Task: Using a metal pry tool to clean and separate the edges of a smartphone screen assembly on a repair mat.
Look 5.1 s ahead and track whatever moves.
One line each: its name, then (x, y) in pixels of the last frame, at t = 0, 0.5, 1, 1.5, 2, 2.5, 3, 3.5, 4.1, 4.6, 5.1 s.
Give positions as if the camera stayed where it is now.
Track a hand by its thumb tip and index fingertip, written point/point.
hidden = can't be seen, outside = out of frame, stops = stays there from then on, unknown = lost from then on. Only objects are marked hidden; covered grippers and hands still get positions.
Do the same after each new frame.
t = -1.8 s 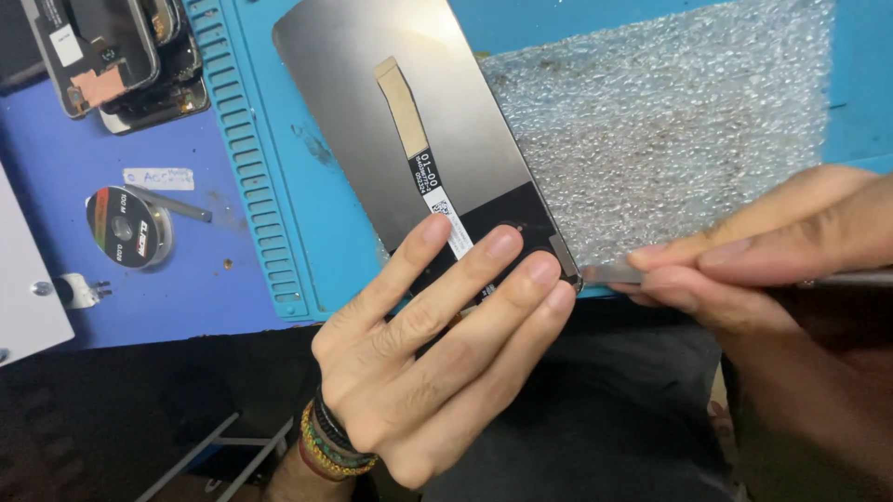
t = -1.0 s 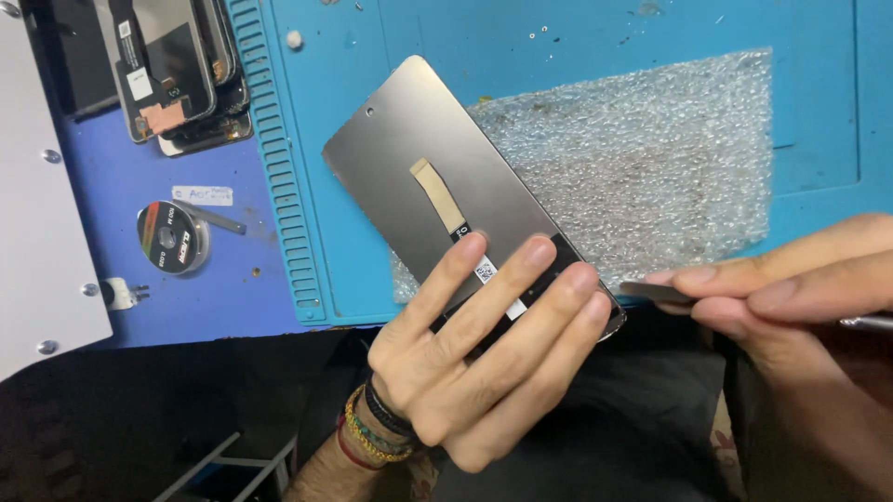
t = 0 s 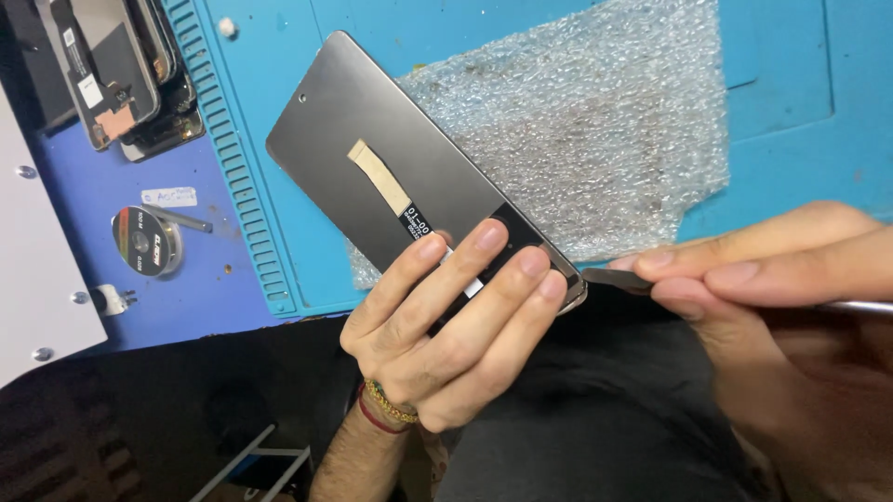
smartphone screen assembly with flex cable: (416, 192) (407, 198) (381, 210) (380, 216) (386, 210) (390, 207) (390, 209) (395, 210) (390, 207) (391, 223) (390, 238)
metal pry tool: (795, 301) (797, 309) (862, 336) (845, 308) (889, 327) (867, 357) (828, 389) (787, 395) (698, 249) (822, 198) (586, 187)
left hand: (542, 282)/(558, 286) (537, 277)/(553, 295) (516, 316)/(536, 305) (508, 317)/(536, 308) (509, 305)/(541, 296) (501, 317)/(545, 292) (495, 317)/(541, 297) (494, 321)/(540, 299) (493, 319)/(531, 301) (490, 345)/(522, 334) (552, 415)/(514, 396)
right hand: (692, 327)/(656, 297) (660, 263)/(696, 301) (655, 284)/(678, 301) (645, 282)/(691, 291) (722, 281)/(686, 264) (747, 329)/(729, 278) (692, 379)/(683, 291) (697, 340)/(664, 285) (563, 201)/(542, 175) (707, 184)/(731, 177) (505, 280)/(524, 272)

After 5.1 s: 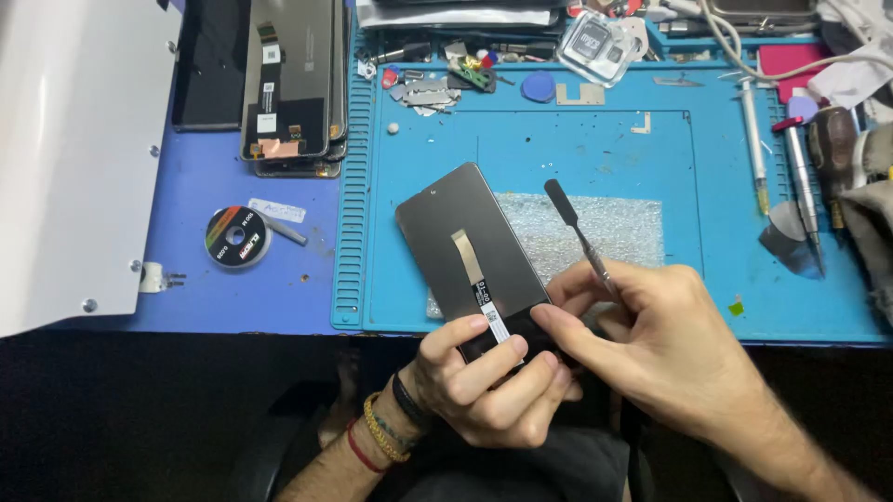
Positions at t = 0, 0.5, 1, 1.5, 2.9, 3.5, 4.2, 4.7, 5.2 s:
smartphone screen assembly with flex cable: (481, 276) (532, 187) (508, 187) (515, 186) (502, 194) (490, 180) (481, 198) stops
metal pry tool: (603, 275) (729, 218) (777, 268) (757, 272) (786, 367) (778, 349) (780, 342) (759, 341) (765, 350)
left hand: (573, 398)/(556, 380) (594, 232)/(549, 183) (552, 173)/(550, 154) (579, 196)/(562, 189) (556, 172)/(543, 180) (552, 166)/(555, 188) (541, 183)/(532, 208) (540, 176)/(532, 193) (545, 179)/(531, 201)
right hand: (545, 318)/(555, 317) (616, 247)/(623, 245) (822, 225)/(776, 213) (748, 260)/(757, 241) (658, 293)/(682, 287) (663, 279)/(678, 293) (631, 262)/(666, 277) stops

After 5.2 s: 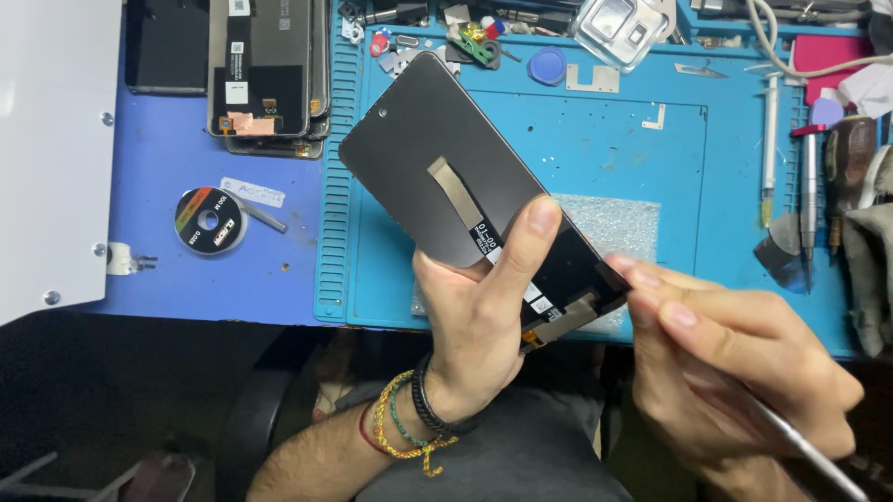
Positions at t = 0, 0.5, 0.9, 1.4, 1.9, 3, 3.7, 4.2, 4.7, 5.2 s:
smartphone screen assembly with flex cable: (484, 212) (491, 209) (491, 210) (493, 217) (496, 221) (558, 251) (555, 264) (559, 266) (563, 274) (553, 275)
metal pry tool: (746, 397) (810, 339) (760, 336) (737, 386) (728, 379) (764, 364) (785, 353) (786, 334) (791, 329) (762, 334)
left hand: (549, 205)/(533, 224) (543, 201)/(532, 184) (539, 204)/(529, 184) (560, 219)/(544, 235) (556, 218)/(541, 229) (621, 182)/(592, 147) (604, 222)/(579, 176) (605, 219)/(593, 187) (606, 227)/(604, 207) (599, 231)/(594, 209)
right hand: (627, 293)/(656, 312) (711, 267)/(749, 289) (658, 261)/(681, 299) (640, 315)/(651, 295) (651, 289)/(615, 289) (680, 276)/(707, 273) (669, 256)/(690, 288) (658, 250)/(694, 268) (654, 252)/(693, 278) (645, 260)/(672, 282)

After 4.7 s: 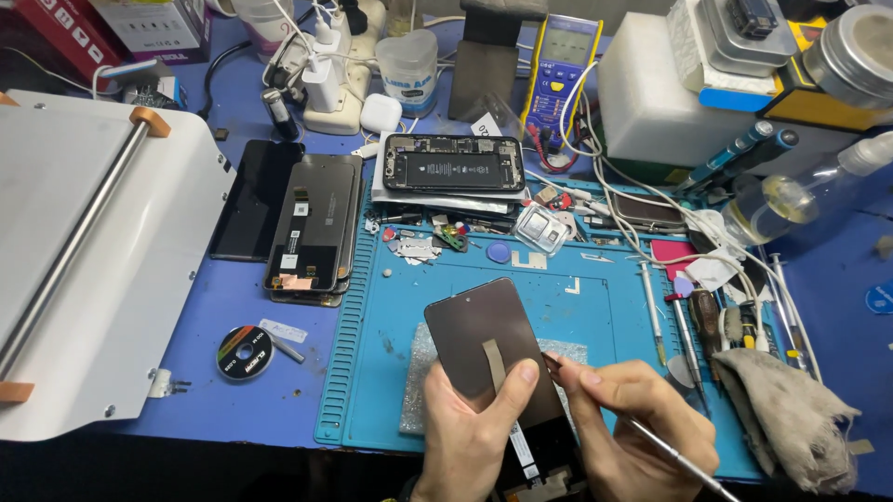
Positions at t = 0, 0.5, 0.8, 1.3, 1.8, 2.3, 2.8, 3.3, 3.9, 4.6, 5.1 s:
metal pry tool: (639, 425) (623, 429) (620, 445) (631, 449) (639, 478) (627, 462) (636, 468) (663, 479) (648, 468) (650, 471) (656, 484)
left hand: (528, 361)/(528, 349) (523, 364)/(521, 350) (520, 365)/(523, 354) (530, 367)/(529, 349) (512, 354)/(501, 359) (505, 350)/(502, 350) (513, 355)/(509, 362) (490, 339)/(496, 332) (502, 347)/(485, 381) (506, 353)/(486, 387) (496, 347)/(489, 354)
right hand: (558, 377)/(580, 393) (552, 382)/(567, 395) (549, 390)/(567, 406) (561, 391)/(578, 407) (552, 402)/(570, 418) (549, 402)/(564, 407) (558, 408)/(569, 407) (586, 412)/(601, 440) (574, 403)/(567, 435) (578, 415)/(584, 430) (579, 425)/(585, 435)

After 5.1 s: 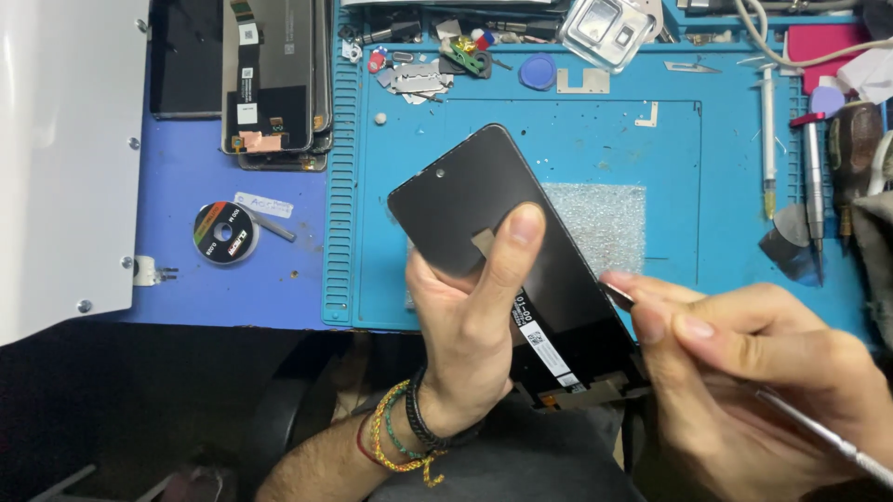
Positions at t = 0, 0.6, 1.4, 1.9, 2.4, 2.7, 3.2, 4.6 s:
smartphone screen assembly with flex cable: (519, 273) (521, 272) (521, 282) (531, 276) (540, 285) (540, 287) (570, 339) (568, 400)
metal pry tool: (765, 395) (747, 341) (751, 334) (761, 360) (765, 359) (771, 389) (794, 365) (851, 422)
left hand: (530, 213)/(519, 224) (523, 209)/(512, 185) (541, 218)/(540, 238) (550, 212)/(543, 239) (567, 236)/(570, 232) (541, 218)/(554, 224) (596, 254)/(589, 239) (585, 298)/(614, 256)
right hand: (648, 311)/(659, 327) (601, 273)/(650, 301) (607, 263)/(657, 295) (628, 267)/(681, 309) (633, 254)/(681, 285) (643, 289)/(682, 322) (672, 262)/(704, 291) (737, 280)/(708, 335)

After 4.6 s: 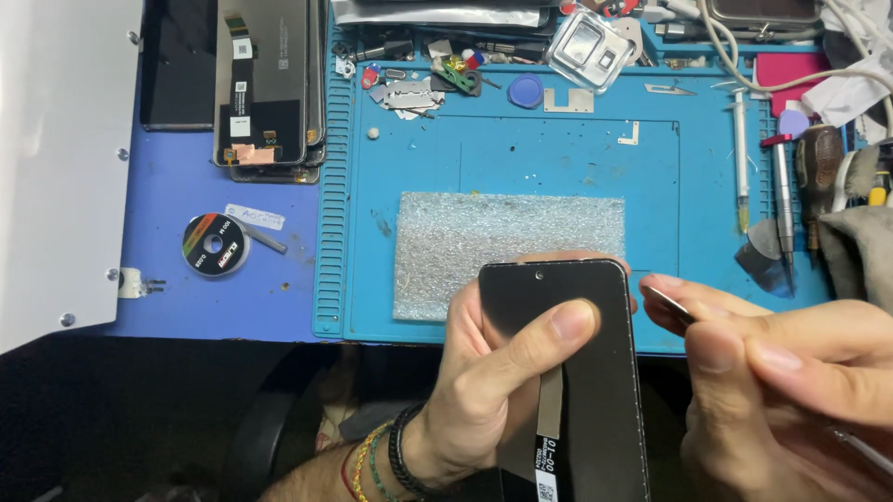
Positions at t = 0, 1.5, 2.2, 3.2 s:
smartphone screen assembly with flex cable: (565, 411) (564, 385) (560, 424) (535, 362)
metal pry tool: (830, 430) (777, 432) (820, 371) (673, 249)
left hand: (581, 312)/(607, 271) (583, 315)/(599, 280) (590, 336)/(607, 299) (581, 309)/(558, 293)
right hand: (722, 295)/(695, 347) (708, 392)/(658, 324) (776, 334)/(771, 326) (610, 275)/(629, 312)

